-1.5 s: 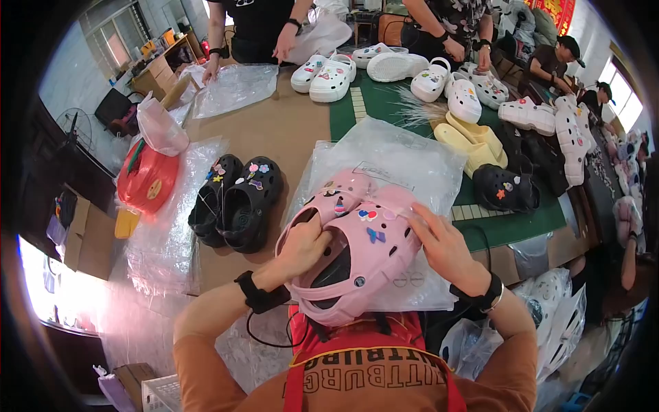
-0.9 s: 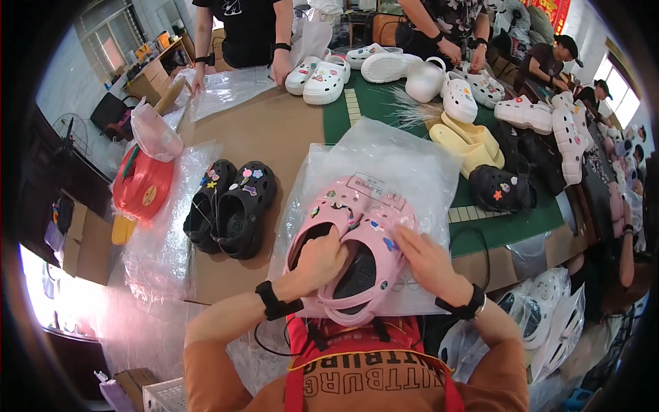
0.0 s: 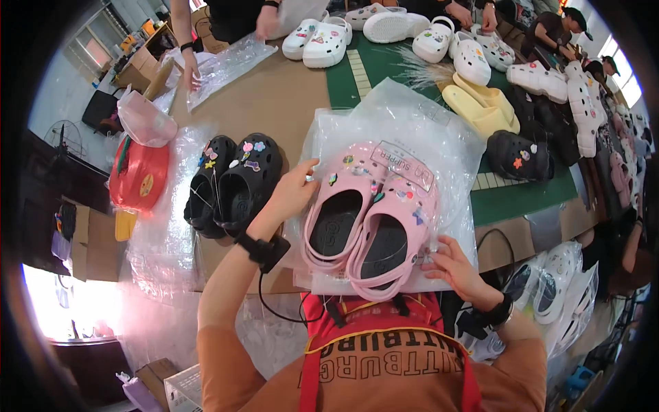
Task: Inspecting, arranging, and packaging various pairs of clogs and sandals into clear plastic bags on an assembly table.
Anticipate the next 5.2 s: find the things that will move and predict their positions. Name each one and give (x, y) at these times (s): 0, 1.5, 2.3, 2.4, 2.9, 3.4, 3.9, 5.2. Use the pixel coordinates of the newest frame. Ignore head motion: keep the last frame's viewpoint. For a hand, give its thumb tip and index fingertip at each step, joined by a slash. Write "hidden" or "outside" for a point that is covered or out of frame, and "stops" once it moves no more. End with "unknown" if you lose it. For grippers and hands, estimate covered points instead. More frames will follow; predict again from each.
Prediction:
pair of pink clogs with charms: (371, 218) (425, 143) (396, 43) (384, 82) (374, 155) (374, 156) (390, 153) (535, 180)
clear plastic slipper bag: (391, 170) (416, 99) (399, 51) (388, 94) (374, 175) (376, 175) (397, 167) (534, 196)
left hand: (313, 177)/(314, 163) (331, 110)/(331, 122) (258, 11)/(264, 21) (270, 86)/(276, 92) (293, 206)/(291, 196) (289, 215)/(289, 197) (372, 226)/(386, 213) (396, 263)/(406, 240)
right hand: (434, 255)/(436, 237) (495, 144)/(488, 150) (527, 41)/(519, 39) (516, 110)/(508, 98) (445, 237)/(438, 236) (448, 242)/(446, 248) (435, 242)/(429, 249) (505, 281)/(491, 260)

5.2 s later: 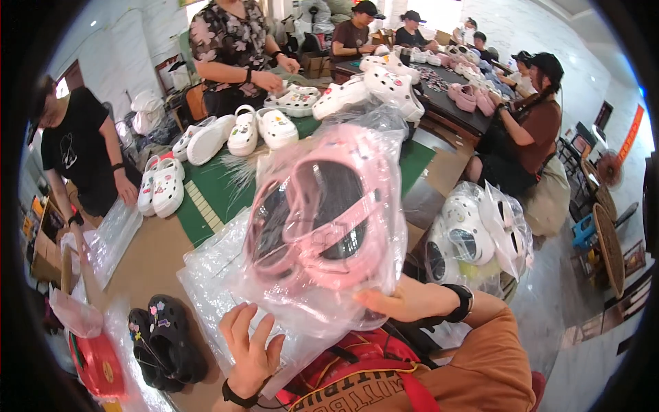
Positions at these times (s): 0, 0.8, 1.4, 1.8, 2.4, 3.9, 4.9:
pair of pink clogs with charms: (321, 211) (467, 189) (460, 188) stops
clear plastic slipper bag: (321, 227) (463, 196) stops
pair of white clogs with charms: (261, 130) (261, 130) (261, 130) (261, 130) (261, 130) (245, 173) (234, 178)
left hand: (284, 336)/(271, 319) (323, 343)/(327, 323) (324, 351)/(326, 331) (318, 354)/(316, 336) (297, 347)/(298, 324) unknown
right hand: (360, 296)/(340, 289) (468, 219)/(459, 219) (413, 253)/(403, 245) (362, 275)/(352, 266) (328, 256)/(319, 244) (260, 170)/(253, 155) (228, 171)/(221, 146)

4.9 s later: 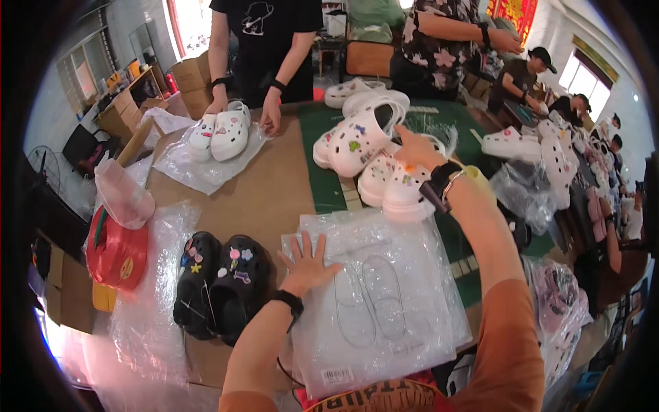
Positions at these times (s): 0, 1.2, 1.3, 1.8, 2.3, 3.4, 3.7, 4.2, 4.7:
pair of white clogs with charms: (383, 163) (395, 199) (391, 209) (345, 268) (337, 265) (332, 303) (331, 324) (330, 316) (328, 294)
left hand: (341, 273)/(318, 244) (337, 275)/(323, 240) (365, 309)/(350, 266) (280, 268)/(277, 258) (336, 281)/(322, 260) (323, 311)/(323, 282) (323, 337)/(309, 295) (323, 325)/(300, 309) (307, 296)/(297, 286)
right hand: (395, 160)/(397, 129) (422, 158)/(419, 161) (423, 170)/(420, 172) (380, 256)/(369, 234) (414, 291)/(411, 261) (417, 306)/(410, 286) (407, 362)/(397, 343) (398, 387)/(386, 373) (399, 379)/(396, 372)

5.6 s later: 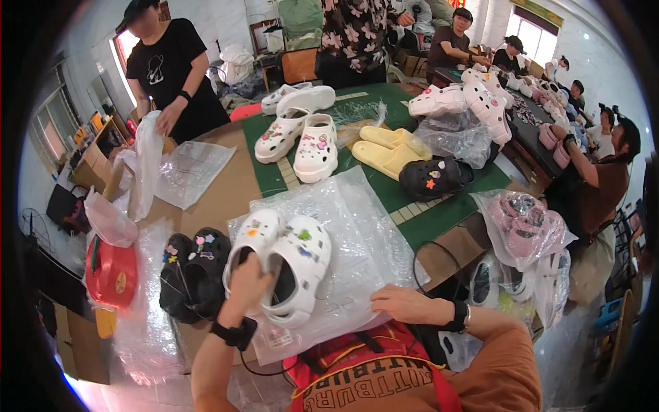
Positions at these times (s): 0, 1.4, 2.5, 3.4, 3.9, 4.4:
pair of white clogs with charms: (278, 263) hidden (286, 288) (307, 281) (305, 280) (311, 287)
clear plastic slipper bag: (319, 273) (305, 256) (301, 237) (313, 239) (315, 248) (314, 254)
right hand: (387, 311)/(375, 309) (364, 203)/(334, 177) (350, 284)/(324, 259) (364, 328)/(339, 310) (366, 321)/(364, 299) (365, 295)/(366, 281)

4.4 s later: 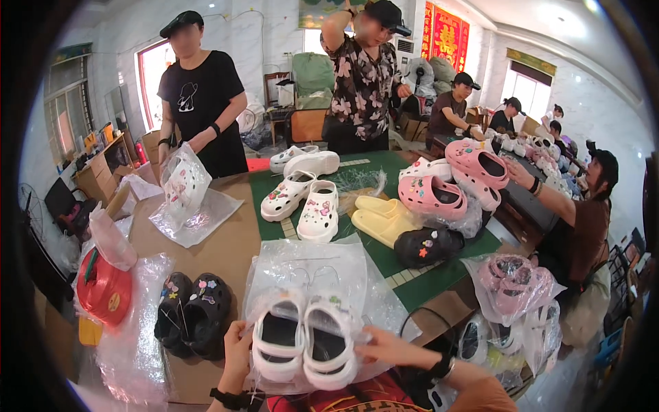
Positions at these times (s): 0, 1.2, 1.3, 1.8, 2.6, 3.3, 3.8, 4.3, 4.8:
pair of white clogs with charms: (305, 338) (282, 225) (278, 253) (287, 298) (290, 302) (309, 283) (436, 287) (541, 286) (579, 237)
clear plastic slipper bag: (309, 309) (285, 219) (289, 258) (303, 317) (298, 316) (309, 305) (436, 305) (530, 300) (578, 239)
left hand: (253, 332)/(252, 326) (195, 202)/(201, 193) (210, 280)/(214, 273) (275, 376)/(276, 351) (308, 369)/(316, 359) (278, 346)/(266, 321) (320, 338)/(321, 317) (336, 352)/(346, 336) (367, 360)/(376, 344)
right hand: (356, 348)/(356, 336) (388, 171)/(385, 178) (387, 240)/(385, 240) (363, 332)/(363, 324) (319, 343)/(309, 355) (312, 320)/(307, 329) (457, 339)/(436, 341) (536, 330)/(520, 323) (600, 251)/(585, 249)

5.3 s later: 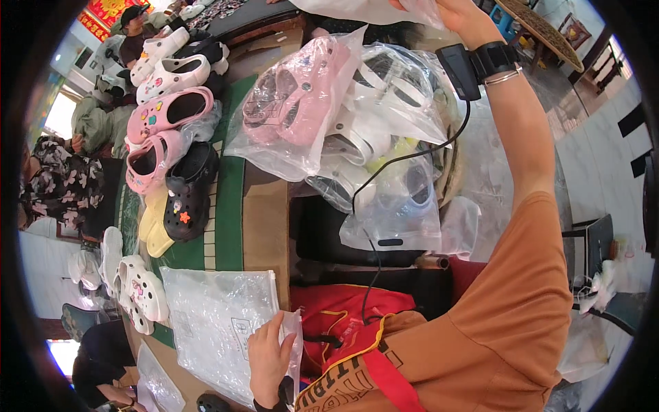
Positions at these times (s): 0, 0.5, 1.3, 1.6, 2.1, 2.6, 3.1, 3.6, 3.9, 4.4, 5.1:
pair of white clogs with charms: (371, 8) outside (365, 38) (345, 30) (348, 49) (342, 47) (366, 2) (379, 334) (362, 333) (337, 263) (350, 242)
clear plastic slipper bag: (371, 10) outside (367, 35) (345, 30) (347, 47) (341, 45) (368, 7) (379, 346) (362, 333) (351, 266) (356, 247)
left hand: (292, 338)/(278, 316) (299, 337)/(286, 316) (313, 321)/(299, 302) (317, 322)/(303, 302) (320, 320)/(308, 299) unknown
right hand: outside outside (376, 29)/(373, 38) (356, 19)/(351, 27) (371, 52)/(379, 52) (367, 50)/(366, 49) outside (427, 187)/(396, 125) (327, 280)/(319, 273) (355, 201)/(347, 189) (365, 242)/(371, 202)

